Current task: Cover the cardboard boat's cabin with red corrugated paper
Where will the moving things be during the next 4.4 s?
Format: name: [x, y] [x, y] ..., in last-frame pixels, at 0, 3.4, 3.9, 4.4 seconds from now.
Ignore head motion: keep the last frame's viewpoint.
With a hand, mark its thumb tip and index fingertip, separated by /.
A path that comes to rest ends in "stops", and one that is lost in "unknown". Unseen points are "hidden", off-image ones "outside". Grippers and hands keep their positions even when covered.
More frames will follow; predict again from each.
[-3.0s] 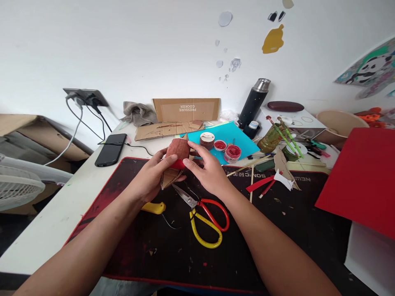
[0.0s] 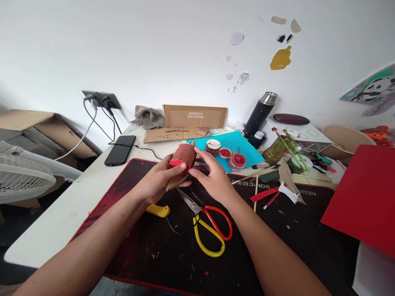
left hand: [192, 163]/[188, 158] [185, 160]/[183, 147] unknown

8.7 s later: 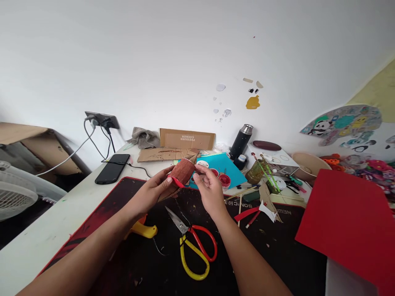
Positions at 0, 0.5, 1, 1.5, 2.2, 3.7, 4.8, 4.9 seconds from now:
cardboard boat with red-brown cabin: [181, 175] [178, 176] [177, 188] [179, 179] [183, 176] stops
left hand: [176, 176]/[179, 167] [172, 174]/[176, 167] [170, 184]/[180, 178] [144, 160]/[173, 169] [179, 188]/[179, 170] [171, 178]/[183, 173] [176, 180]/[184, 167] [175, 180]/[184, 168]
right hand: [194, 173]/[194, 167] [196, 171]/[194, 168] [180, 191]/[186, 163] [181, 188]/[190, 167] [182, 185]/[195, 167] [181, 185]/[194, 168] [178, 186]/[191, 170] [178, 186]/[191, 171]

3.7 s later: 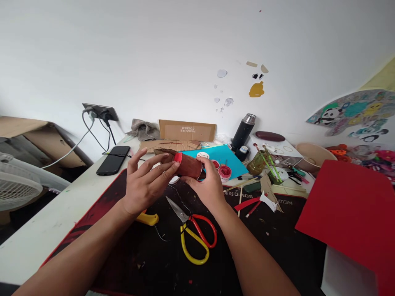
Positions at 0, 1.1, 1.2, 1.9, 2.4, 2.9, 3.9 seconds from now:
cardboard boat with red-brown cabin: [184, 164] [183, 167] [183, 167] [183, 166] [181, 163] [174, 168] [164, 190]
left hand: [170, 168]/[182, 164] [176, 171]/[183, 157] [175, 171]/[183, 159] [173, 170]/[183, 159] [170, 171]/[157, 135] [165, 160]/[171, 151] [166, 167]/[174, 169]
right hand: [181, 176]/[194, 159] [178, 177]/[191, 161] [177, 177]/[190, 162] [178, 176]/[191, 161] [180, 172]/[192, 162] [179, 174]/[183, 164] [186, 170]/[183, 172]

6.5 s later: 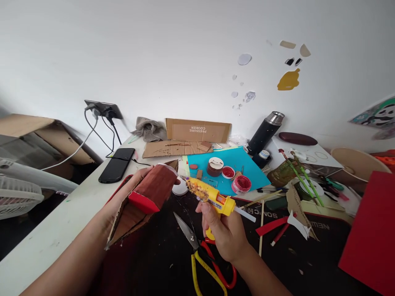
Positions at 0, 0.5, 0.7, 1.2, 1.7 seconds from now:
yellow hot glue gun: [212, 200] [212, 197] [218, 187] [221, 180] [224, 179]
right hand: [202, 202]/[200, 221] [205, 200]/[201, 223] [218, 187]/[205, 210] [226, 178]/[202, 182] [228, 177]/[203, 179]

